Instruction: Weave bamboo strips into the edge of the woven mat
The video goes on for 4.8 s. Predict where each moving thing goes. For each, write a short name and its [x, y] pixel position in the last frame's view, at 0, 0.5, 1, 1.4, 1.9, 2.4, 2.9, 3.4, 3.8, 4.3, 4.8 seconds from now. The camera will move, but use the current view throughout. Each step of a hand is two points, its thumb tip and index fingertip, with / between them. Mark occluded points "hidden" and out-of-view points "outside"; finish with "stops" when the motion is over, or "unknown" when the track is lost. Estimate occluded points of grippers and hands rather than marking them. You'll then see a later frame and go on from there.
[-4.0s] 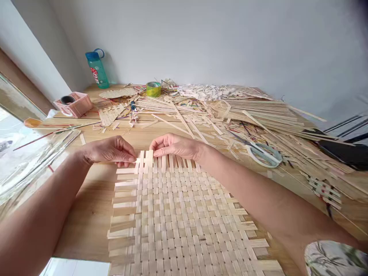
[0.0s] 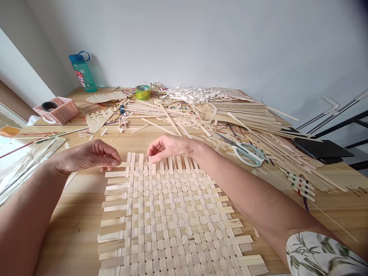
woven bamboo mat: [169, 216] [170, 216] [170, 216] [170, 217] [171, 218] [167, 217] [166, 218] [163, 213] [162, 209] [163, 209] [159, 208]
right hand: [151, 164]/[149, 159] [153, 163]/[151, 162] [155, 164]/[151, 162] [154, 165]/[151, 163] [156, 163]/[152, 166] [151, 165]/[148, 162] [155, 170]/[148, 160] [153, 165]/[154, 161] [153, 162]/[153, 158] [153, 157]/[153, 155] [152, 155]/[152, 153]

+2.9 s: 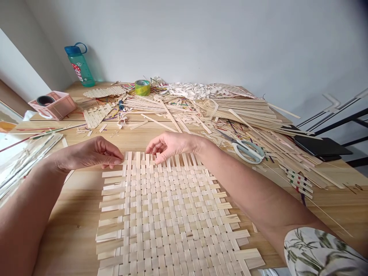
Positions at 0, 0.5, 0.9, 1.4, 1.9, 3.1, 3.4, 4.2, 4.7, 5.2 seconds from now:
woven bamboo mat: [166, 214] [163, 209] [162, 206] [163, 206] [159, 204] [160, 206] stops
left hand: [122, 162]/[120, 168] [120, 159]/[114, 167] [119, 158]/[112, 165] [123, 158]/[116, 166] unknown
right hand: [154, 167]/[148, 157] [153, 161]/[154, 158] [153, 159]/[153, 155] [153, 154]/[153, 152] [152, 151]/[152, 150] [158, 155]/[156, 155] [158, 155]/[157, 155] [155, 156]/[157, 157] [157, 154]/[156, 156] [154, 153]/[155, 159]

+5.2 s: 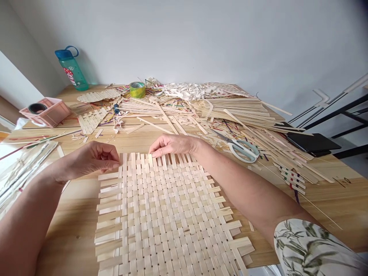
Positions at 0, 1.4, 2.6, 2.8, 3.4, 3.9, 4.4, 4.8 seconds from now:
woven bamboo mat: [160, 215] [154, 209] stops
thin bamboo strip: [131, 165] [127, 162] [126, 163] [127, 163] [125, 162] stops
left hand: [120, 164]/[113, 168] [113, 160]/[108, 164] [111, 162]/[100, 172] [112, 162]/[101, 171] [108, 161]/[101, 171] stops
right hand: [151, 159]/[152, 164] [156, 159]/[154, 156] [154, 159]/[152, 152] [154, 158]/[150, 151] [155, 153]/[153, 150] [156, 154]/[153, 149] [155, 152]/[153, 148] [153, 153]/[153, 154]

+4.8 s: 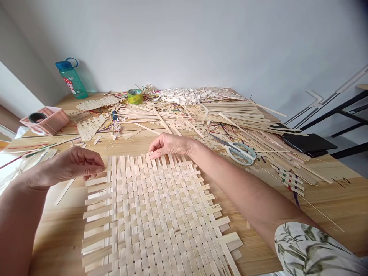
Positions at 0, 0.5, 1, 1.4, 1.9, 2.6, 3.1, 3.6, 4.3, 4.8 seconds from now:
woven bamboo mat: [149, 215] [150, 216] [150, 216] [150, 216] [150, 217] [152, 219] [148, 216] [138, 212] [140, 215] [140, 215]
left hand: [104, 169]/[98, 177] [105, 170]/[98, 179] [108, 171]/[102, 178] [107, 171]/[102, 178] [108, 171]/[104, 177] [111, 171]/[107, 175] [110, 169]/[104, 170] [98, 166]/[94, 165] [101, 169]/[90, 175] [102, 170]/[88, 176]
right hand: [150, 159]/[150, 159] [151, 160]/[151, 157] [151, 161]/[149, 156] [150, 160]/[148, 156] [151, 159]/[150, 155] [151, 161]/[150, 157] [147, 146]/[147, 146] [152, 157]/[152, 157] [151, 159]/[146, 154] [152, 161]/[146, 154]

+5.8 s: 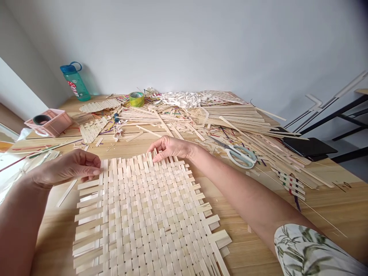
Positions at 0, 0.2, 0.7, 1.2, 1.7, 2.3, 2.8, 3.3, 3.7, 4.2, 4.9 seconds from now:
woven bamboo mat: [141, 216] [142, 216] [145, 217] [145, 215] [146, 211] [149, 214] stops
left hand: [103, 171]/[93, 177] [100, 173]/[93, 181] [105, 173]/[99, 180] [102, 170]/[99, 177] [103, 170]/[100, 177] [104, 169]/[103, 174] [103, 167]/[102, 171] [104, 168]/[102, 172] [102, 171]/[101, 177] [102, 171]/[105, 172] [103, 172]/[100, 179]
right hand: [154, 162]/[148, 156] [154, 162]/[148, 156] [155, 161]/[149, 155] [156, 158]/[151, 154] [157, 155]/[152, 153] [156, 154]/[148, 152] [155, 141]/[154, 144] [172, 159]/[165, 156] [170, 165]/[166, 161] [171, 164]/[171, 161] [168, 165]/[162, 154]

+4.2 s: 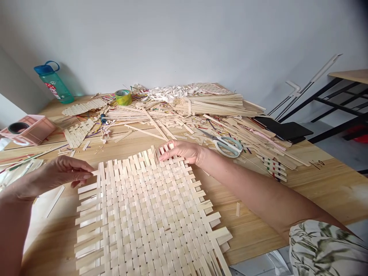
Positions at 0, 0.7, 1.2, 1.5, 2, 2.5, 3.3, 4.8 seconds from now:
left hand: [89, 177]/[94, 177] [90, 178]/[89, 185] unknown
right hand: [160, 162]/[160, 158] [157, 163]/[152, 152] [159, 163]/[155, 155] [159, 163]/[155, 156] [159, 164]/[152, 153] [158, 164]/[152, 154] [159, 159]/[154, 155] [159, 158]/[160, 160]

